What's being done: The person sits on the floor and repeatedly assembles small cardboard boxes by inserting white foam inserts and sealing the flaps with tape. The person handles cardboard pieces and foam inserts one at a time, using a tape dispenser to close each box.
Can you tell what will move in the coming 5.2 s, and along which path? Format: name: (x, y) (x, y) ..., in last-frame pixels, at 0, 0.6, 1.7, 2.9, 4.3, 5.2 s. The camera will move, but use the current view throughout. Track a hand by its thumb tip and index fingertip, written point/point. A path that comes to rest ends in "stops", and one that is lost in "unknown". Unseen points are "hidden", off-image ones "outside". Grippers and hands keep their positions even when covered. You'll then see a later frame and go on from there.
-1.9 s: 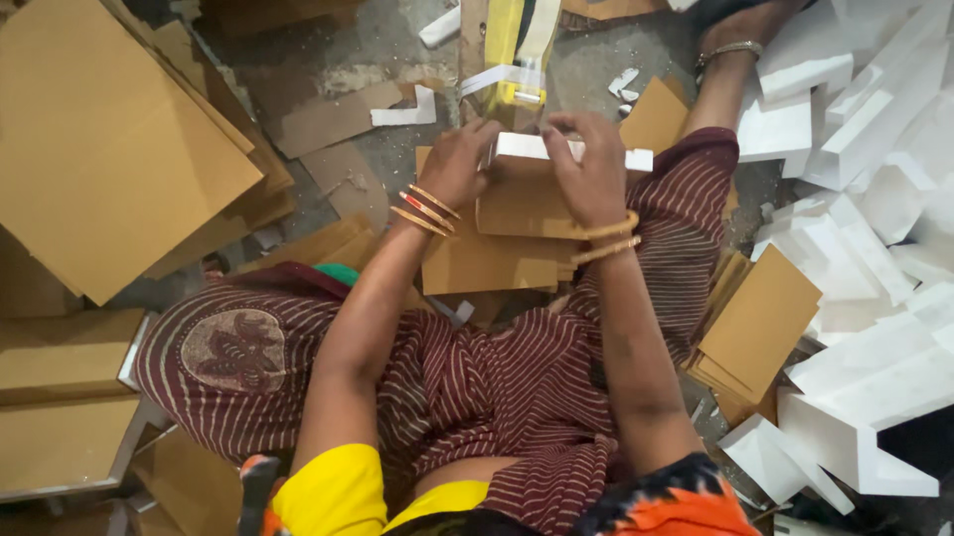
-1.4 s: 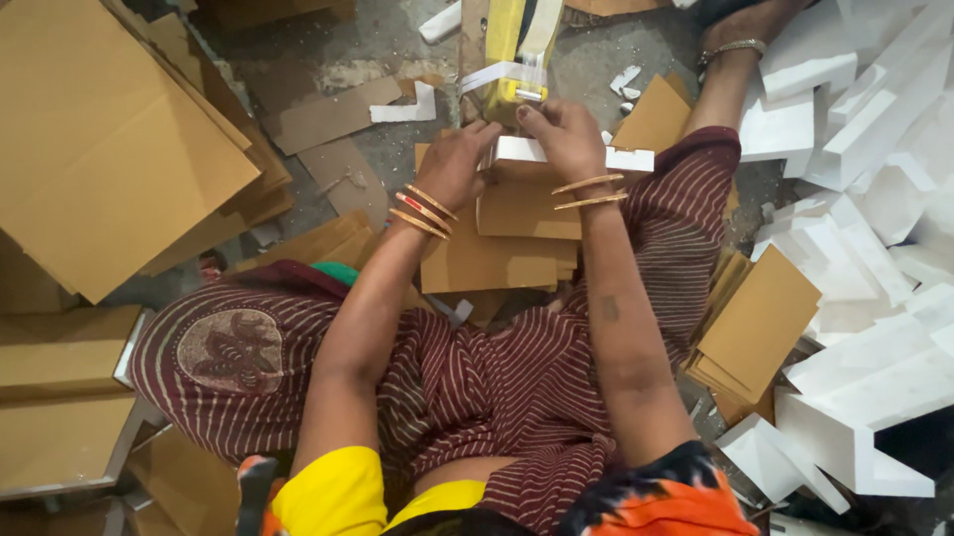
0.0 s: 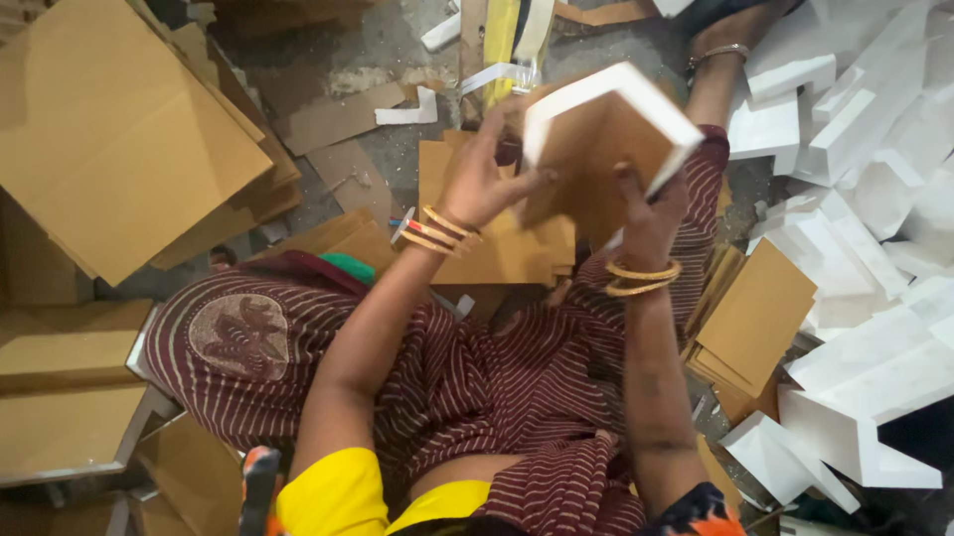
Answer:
white foam corner piece covered with cardboard: (604, 149) (480, 180) (482, 178) (489, 182) (548, 184) (542, 184)
left hand: (545, 177)/(524, 116) (480, 162)/(497, 129) (475, 157)/(491, 131) (491, 167)/(515, 140) (498, 164)/(506, 136) (499, 174)/(494, 141)
right hand: (616, 167)/(634, 140) (572, 102)/(562, 101) (547, 179)/(548, 156) (556, 151)/(555, 139) (508, 185)/(503, 179) (520, 116)/(530, 130)

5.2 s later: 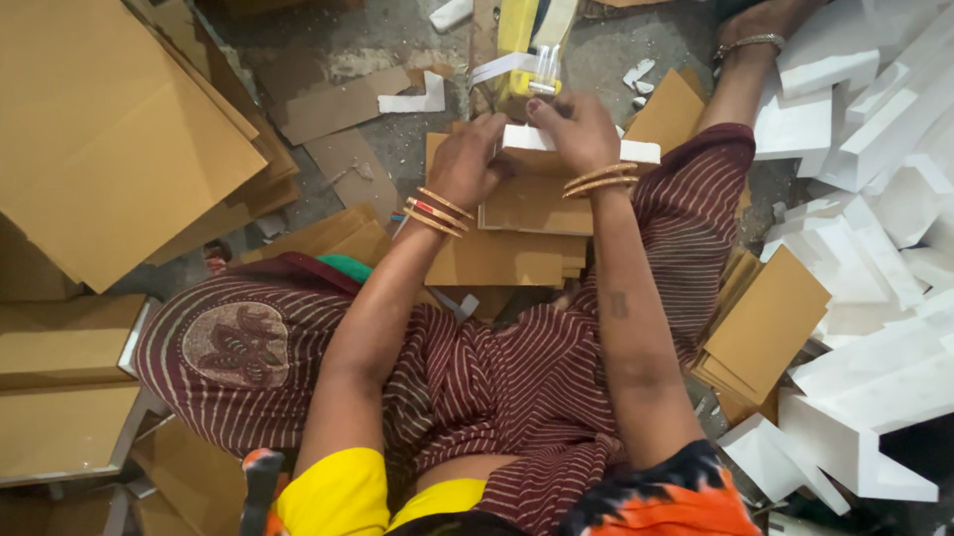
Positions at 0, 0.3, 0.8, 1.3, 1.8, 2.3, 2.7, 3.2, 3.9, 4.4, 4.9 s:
white foam corner piece covered with cardboard: (555, 179) (558, 183) (554, 198) (599, 183) (559, 72) hidden hidden hidden hidden hidden hidden
white L-shaped foam insert: (860, 246) (860, 246) (860, 246) (860, 246) (860, 246) (860, 246) (860, 246) (744, 244) (542, 242) (510, 228) (524, 208)
large brown cardboard sheet: (492, 243) (492, 243) (492, 243) (492, 243) (492, 243) (492, 243) (492, 243) (492, 243) (519, 180) (532, 175) (536, 156)
left hand: (511, 167)/(506, 132) (514, 171)/(505, 138) (520, 183)/(511, 146) (518, 166)/(509, 131) (503, 181)/(495, 172) (486, 186)/(475, 137) (508, 183)/(486, 120) (487, 166)/(466, 89) (478, 168)/(468, 133) (524, 217)/(501, 158) (496, 193)/(503, 160)
right hand: (534, 106)/(544, 120) (529, 124)/(530, 128) (567, 151)/(572, 144) (664, 211)/(675, 178) (587, 218)/(595, 208) (688, 233)/(708, 194) (914, 288)/outside (891, 203)/(930, 178) (578, 259)/(574, 197) (557, 234)/(560, 168) (556, 209)/(583, 171)

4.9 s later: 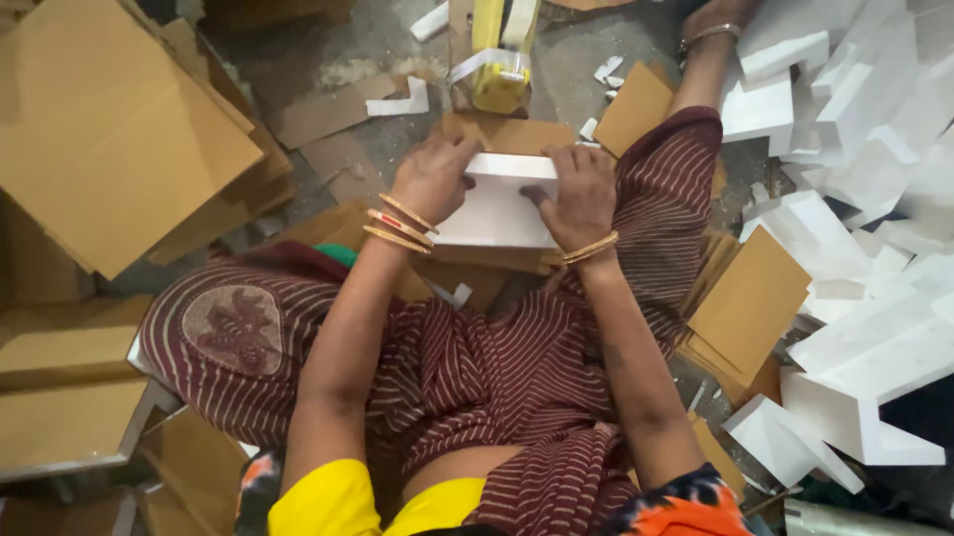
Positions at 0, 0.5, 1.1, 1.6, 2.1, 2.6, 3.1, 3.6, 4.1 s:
white L-shaped foam insert: (499, 198) (521, 175) (535, 177) (539, 176) (542, 172) (538, 172) (537, 172) (517, 175) (518, 160)
large brown cardboard sheet: (504, 144) (522, 130) hidden hidden hidden hidden hidden hidden hidden
small brown cardboard sheet: hidden hidden (764, 300) (804, 291) (785, 312) (774, 312) (766, 310) (660, 196) (512, 201)
left hand: (466, 178)/(469, 146) (499, 160)/(506, 117) (504, 162)/(502, 133) (504, 161)/(500, 130) (504, 159)/(504, 128) (503, 158)/(501, 127) (505, 155)/(503, 125) (488, 159)/(500, 127) (499, 145)/(495, 131)
right hand: (523, 190)/(545, 150) (531, 167)/(565, 129) (743, 267)/(811, 266) (746, 295)/(807, 282) (820, 328)/(849, 314) (727, 293)/(774, 293) (786, 302)/(781, 305) (635, 246)/(658, 216) (501, 233)/(491, 197)

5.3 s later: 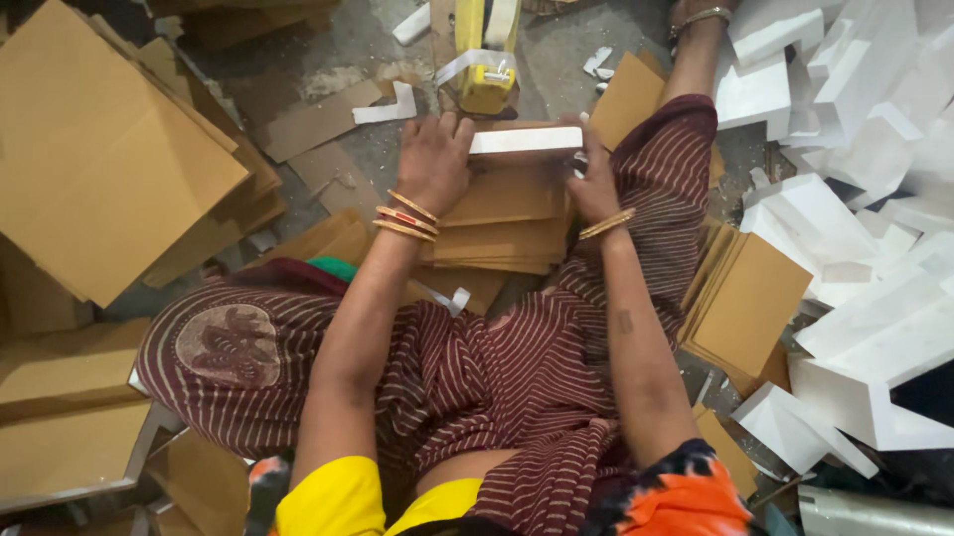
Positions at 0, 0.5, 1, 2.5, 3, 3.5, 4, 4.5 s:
white L-shaped foam insert: (504, 158) (461, 149) (454, 144) (453, 146) (473, 161) (522, 155) (520, 146) (531, 145)
large brown cardboard sheet: (507, 125) (488, 120) (468, 115) hidden (490, 134) (523, 124) hidden hidden
small brown cardboard sheet: (499, 189) (465, 181) (458, 178) (462, 180) (473, 198) (512, 190) (509, 181) (523, 180)
left hand: (466, 166)/(464, 137) (455, 162)/(444, 122) (458, 155)/(444, 119) (432, 139)/(448, 107) (450, 143)/(465, 121) (446, 144)/(450, 114) (463, 147)/(454, 97) (476, 141)/(470, 110)
right hand: (563, 168)/(575, 114) (518, 163)/(514, 126) (505, 48)/(501, 54) (511, 103)/(504, 106) (538, 136)/(531, 124) (592, 158)/(587, 120) (504, 52)/(501, 51) (489, 161)/(485, 158)

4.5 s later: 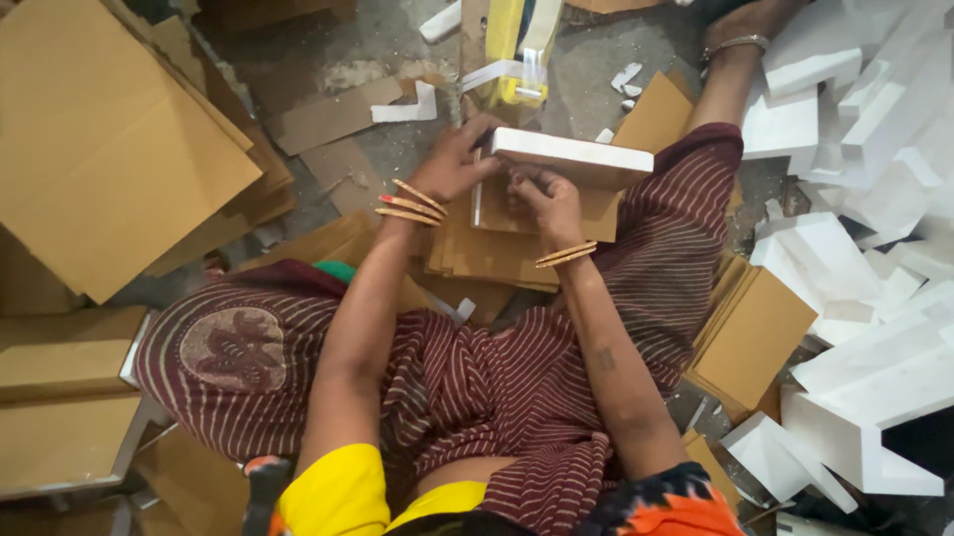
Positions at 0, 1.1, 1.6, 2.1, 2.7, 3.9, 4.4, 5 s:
white L-shaped foam insert: (563, 167) (559, 174) (552, 189) (575, 142) (613, 129) (476, 162) stops
small brown cardboard sheet: (552, 201) (548, 205) (549, 224) (569, 189) (607, 184) (484, 198) stops
left hand: (509, 159)/(505, 127) (505, 173)/(498, 144) (507, 185)/(511, 150) (534, 175)/(500, 90) (573, 181)/(530, 99) (470, 158)/(474, 139) (478, 180)/(485, 135) (474, 163)/(488, 134)
right hand: (518, 178)/(513, 174) (526, 127)/(527, 128) (557, 153)/(565, 143) (605, 175)/(626, 149) (638, 192)/(665, 171) (547, 82)/(541, 85) (536, 176)/(533, 172) (554, 127)/(540, 125)

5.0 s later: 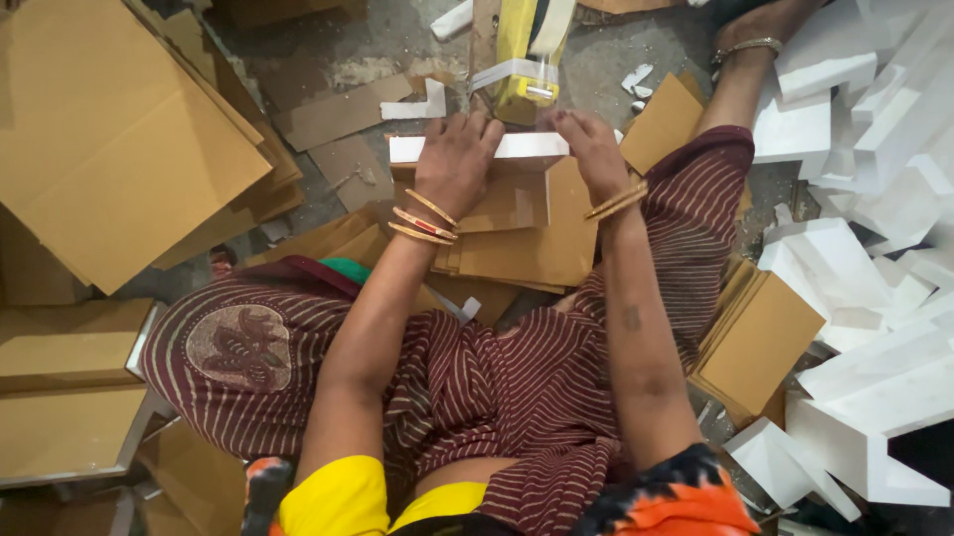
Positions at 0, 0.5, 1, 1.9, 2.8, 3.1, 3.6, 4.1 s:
white L-shaped foam insert: (484, 161) (497, 168) (505, 172) (559, 175) (575, 171) (568, 169) (568, 175) (578, 179)
large brown cardboard sheet: hidden (523, 146) (540, 150) hidden hidden hidden hidden (575, 147)
small brown cardboard sheet: (492, 198) (502, 207) (505, 213) (539, 209) (549, 210) (547, 208) (551, 210) (564, 214)
left hand: (483, 160)/(497, 131) (504, 167)/(517, 144) (508, 176)/(520, 149) (497, 169)/(500, 129) (525, 175)/(514, 139) (499, 172)/(507, 134) (505, 174)/(508, 140) (522, 183)/(525, 134)
right hand: (563, 125)/(549, 122) (557, 155)/(542, 145) (555, 199)/(564, 165) (551, 86)/(555, 83) (536, 192)/(540, 187) (549, 114)/(548, 118) (541, 140)/(539, 136) (612, 203)/(626, 167)

